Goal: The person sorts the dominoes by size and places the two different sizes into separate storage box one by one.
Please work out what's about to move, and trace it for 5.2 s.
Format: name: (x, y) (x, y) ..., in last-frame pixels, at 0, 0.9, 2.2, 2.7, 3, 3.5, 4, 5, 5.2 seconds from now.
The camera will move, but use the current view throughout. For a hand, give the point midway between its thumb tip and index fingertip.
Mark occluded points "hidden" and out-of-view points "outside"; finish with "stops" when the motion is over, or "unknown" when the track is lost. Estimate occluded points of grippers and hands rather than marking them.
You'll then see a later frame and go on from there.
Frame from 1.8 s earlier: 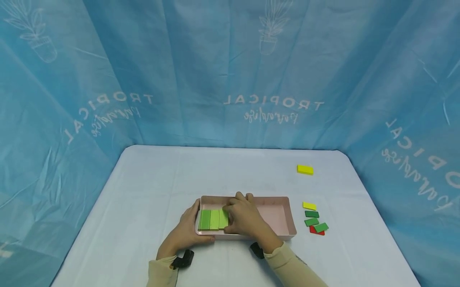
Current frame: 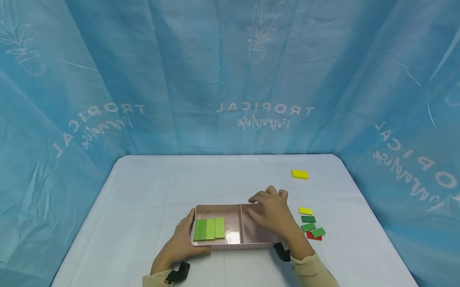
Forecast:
large yellow domino: (300, 175) (300, 175) (300, 175) (298, 173) (298, 173) (297, 172) (296, 174) (290, 175) (287, 178)
right hand: (250, 207) (285, 190) (299, 176) (304, 177) (303, 179) (302, 178) (302, 179) (294, 176) (292, 179)

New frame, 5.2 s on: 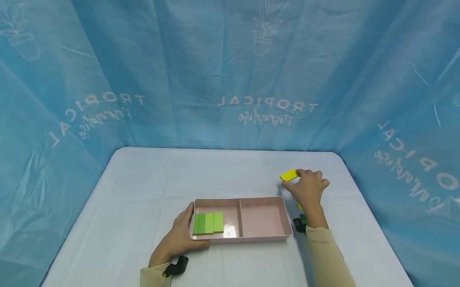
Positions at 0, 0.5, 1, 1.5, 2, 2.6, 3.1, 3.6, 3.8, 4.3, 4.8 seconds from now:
large yellow domino: (289, 175) (286, 180) (276, 185) (270, 188) (264, 197) (251, 205) (239, 211) (230, 216) (228, 217) stops
right hand: (292, 176) (288, 182) (279, 187) (272, 191) (267, 200) (253, 207) (242, 212) (231, 217) (228, 220) (231, 226) (229, 225)

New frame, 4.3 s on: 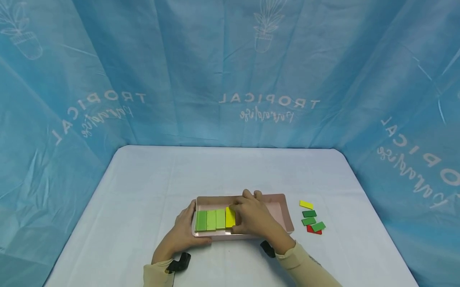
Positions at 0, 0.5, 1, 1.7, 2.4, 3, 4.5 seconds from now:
right hand: (233, 224) (231, 222) (231, 225) (232, 223) (234, 212) (253, 211) (304, 218)

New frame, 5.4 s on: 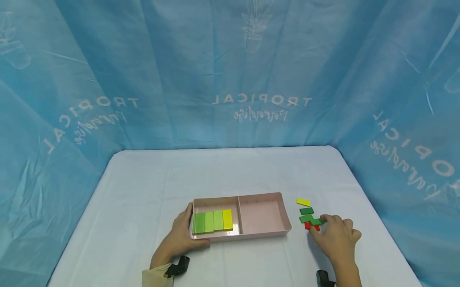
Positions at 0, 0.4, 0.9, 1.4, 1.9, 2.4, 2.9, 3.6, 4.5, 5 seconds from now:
small green domino: (317, 222) (317, 222) (316, 221) (308, 217) (299, 208) (278, 209) (260, 214) (247, 216) (244, 218) (244, 218)
right hand: (319, 226) (319, 227) (319, 226) (311, 219) (302, 208) (280, 209) (262, 215) (248, 217) (243, 220) (243, 220)

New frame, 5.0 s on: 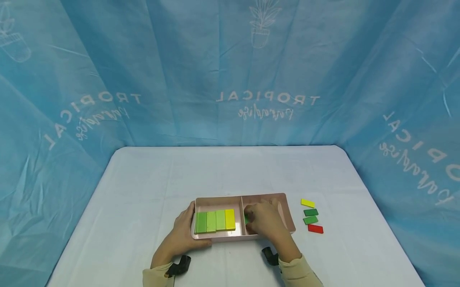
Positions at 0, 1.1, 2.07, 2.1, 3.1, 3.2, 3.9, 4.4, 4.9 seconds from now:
right hand: (246, 221) (253, 213) (280, 215) (281, 215) (313, 221) (314, 222) (318, 220) (317, 219) (315, 219)

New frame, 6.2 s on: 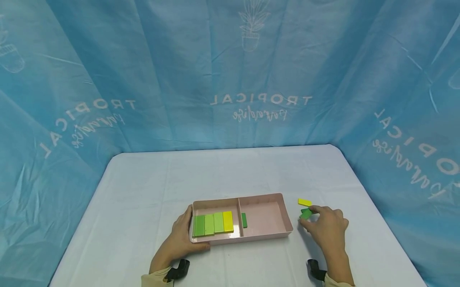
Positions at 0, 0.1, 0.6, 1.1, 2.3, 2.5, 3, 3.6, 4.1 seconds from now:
small green domino: (306, 214) (305, 213) (300, 208) (292, 203) (261, 211) (257, 214) (251, 217) stops
right hand: (308, 216) (307, 215) (302, 208) (293, 204) (261, 212) (257, 215) (251, 219) stops

